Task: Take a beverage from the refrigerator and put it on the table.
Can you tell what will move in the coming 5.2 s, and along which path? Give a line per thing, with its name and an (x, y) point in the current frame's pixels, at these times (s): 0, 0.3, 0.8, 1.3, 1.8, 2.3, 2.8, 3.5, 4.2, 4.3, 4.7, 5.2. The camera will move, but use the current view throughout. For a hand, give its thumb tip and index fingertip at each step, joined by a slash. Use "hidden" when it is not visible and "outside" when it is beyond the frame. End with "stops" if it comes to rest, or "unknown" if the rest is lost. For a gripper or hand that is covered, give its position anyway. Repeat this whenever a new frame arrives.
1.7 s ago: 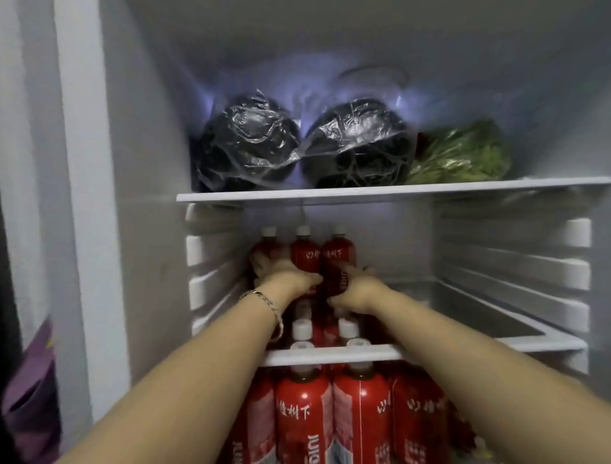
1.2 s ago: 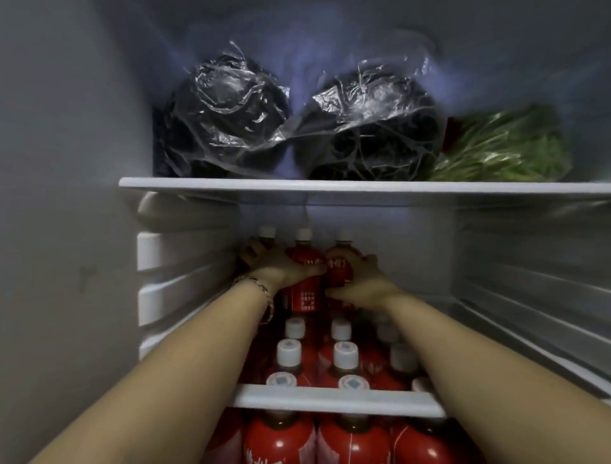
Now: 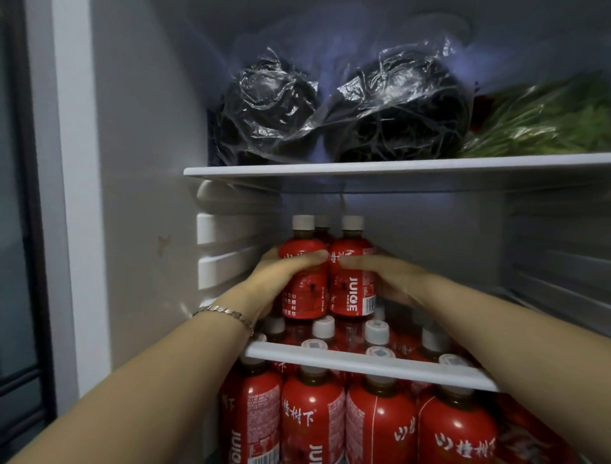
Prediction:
three red juice bottles: (327, 276) (327, 274) (322, 291) hidden hidden hidden hidden hidden hidden hidden hidden hidden
left hand: (329, 259)/(316, 247) (331, 260)/(318, 248) (327, 270)/(295, 245) unknown
right hand: (335, 266)/(332, 258) (332, 264)/(333, 248) (322, 288)/(327, 254) unknown

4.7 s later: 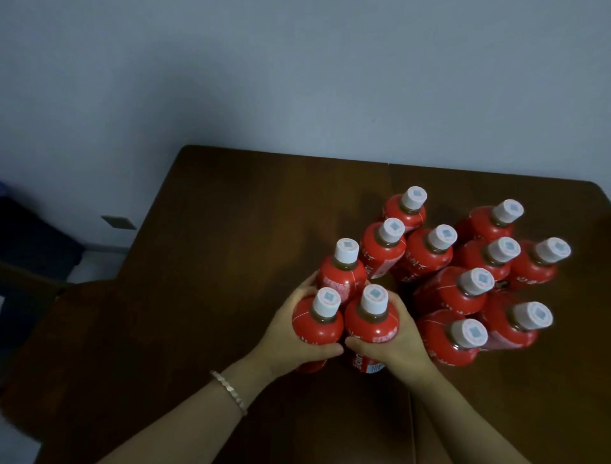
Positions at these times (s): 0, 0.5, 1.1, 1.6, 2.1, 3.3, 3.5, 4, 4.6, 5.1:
three red juice bottles: (344, 310) (342, 335) (352, 271) (371, 269) stops
left hand: (343, 352)/(328, 285) (342, 390)/(316, 322) (354, 316)/(315, 289) (505, 461)/outside unknown
right hand: (349, 351)/(361, 293) (333, 378)/(375, 333) (363, 335)/(366, 320) outside unknown

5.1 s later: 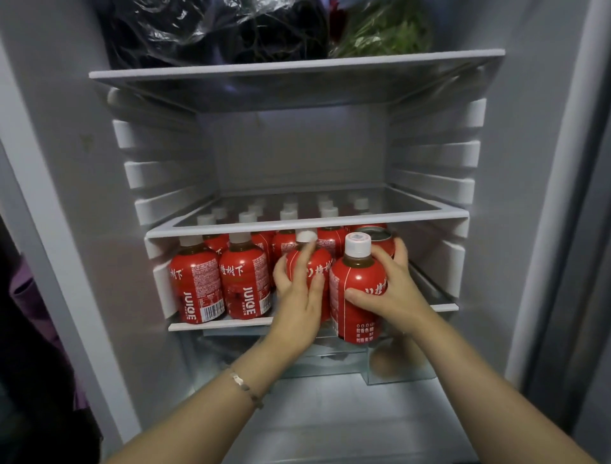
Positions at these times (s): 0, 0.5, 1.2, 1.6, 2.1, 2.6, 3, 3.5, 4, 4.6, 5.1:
red juice bottle: (358, 292) outside stops
red juice bottle: (310, 277) (318, 266) (306, 277) (306, 272) (248, 321) outside hidden hidden hidden hidden hidden
red cola can: (379, 247) (360, 260) (354, 277) (348, 281) (305, 319) outside hidden hidden hidden hidden hidden
left hand: (329, 268)/(324, 236) (370, 280)/(349, 242) (322, 258)/(313, 251) (324, 257)/(292, 240) (284, 312)/(236, 275) outside unknown
right hand: (342, 302)/(349, 247) (341, 273)/(362, 272) (341, 267)/(340, 253) (341, 265)/(333, 251) (284, 304)/(272, 286) outside unknown

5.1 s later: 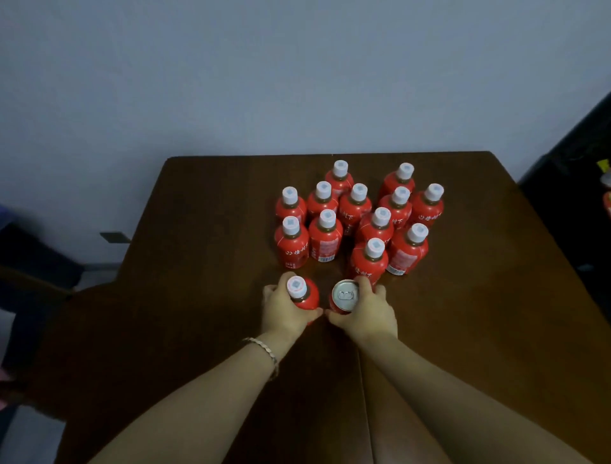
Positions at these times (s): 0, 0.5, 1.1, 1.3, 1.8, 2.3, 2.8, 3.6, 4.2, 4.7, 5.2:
red juice bottle: (302, 297) (303, 277) (393, 403) hidden hidden hidden hidden hidden hidden hidden hidden
red cola can: (345, 299) (343, 287) (431, 403) hidden hidden hidden hidden hidden hidden hidden hidden
left hand: (321, 312)/(296, 275) (313, 302)/(276, 279) outside outside unknown
right hand: (325, 311)/(352, 279) (348, 317)/(359, 295) outside outside unknown

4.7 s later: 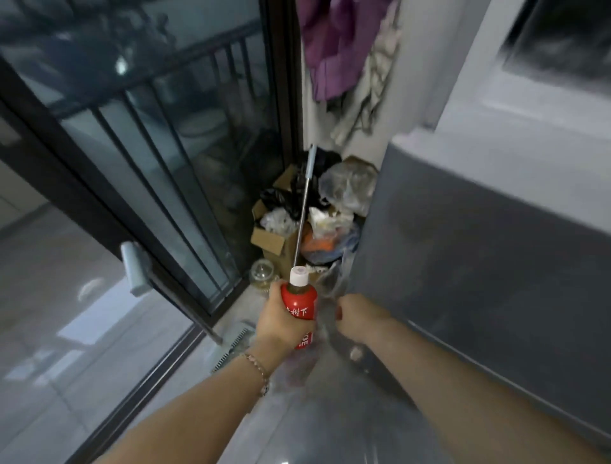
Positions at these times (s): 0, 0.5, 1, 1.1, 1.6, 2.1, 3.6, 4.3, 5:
red juice bottle: (299, 311) (418, 3) outside outside outside outside hidden hidden hidden
left hand: (322, 316)/(293, 283) (462, 61)/outside outside outside outside outside unknown
right hand: (336, 318)/(338, 312) (531, 73)/(513, 87) outside outside outside outside unknown

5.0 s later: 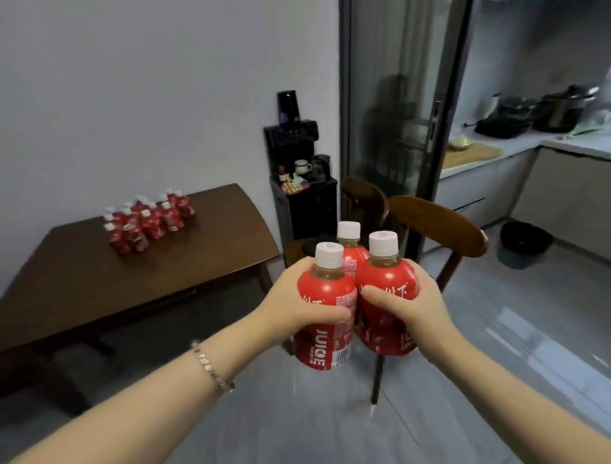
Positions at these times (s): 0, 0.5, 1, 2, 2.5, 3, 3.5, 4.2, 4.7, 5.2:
red juice bottle: (326, 312) (192, 243) (142, 211) (151, 227) (150, 236) (133, 219) hidden hidden hidden hidden
red juice bottle: (387, 300) (222, 227) (162, 196) (164, 219) (174, 229) (172, 229) (172, 229) hidden hidden hidden
red juice bottle: (350, 258) (200, 210) (143, 189) (155, 216) (157, 225) (157, 225) hidden hidden hidden hidden
left hand: (352, 314)/(339, 265) (201, 235)/(199, 223) (150, 202)/(144, 198) (162, 233)/(156, 225) (157, 238)/(138, 238) (159, 217)/(154, 224) (216, 234)/(217, 239) outside unknown
right hand: (362, 297)/(376, 260) (206, 221)/(215, 208) (153, 198)/(157, 192) (155, 225)/(166, 218) (166, 236)/(180, 228) (185, 223)/(189, 224) (223, 251)/(231, 255) unknown

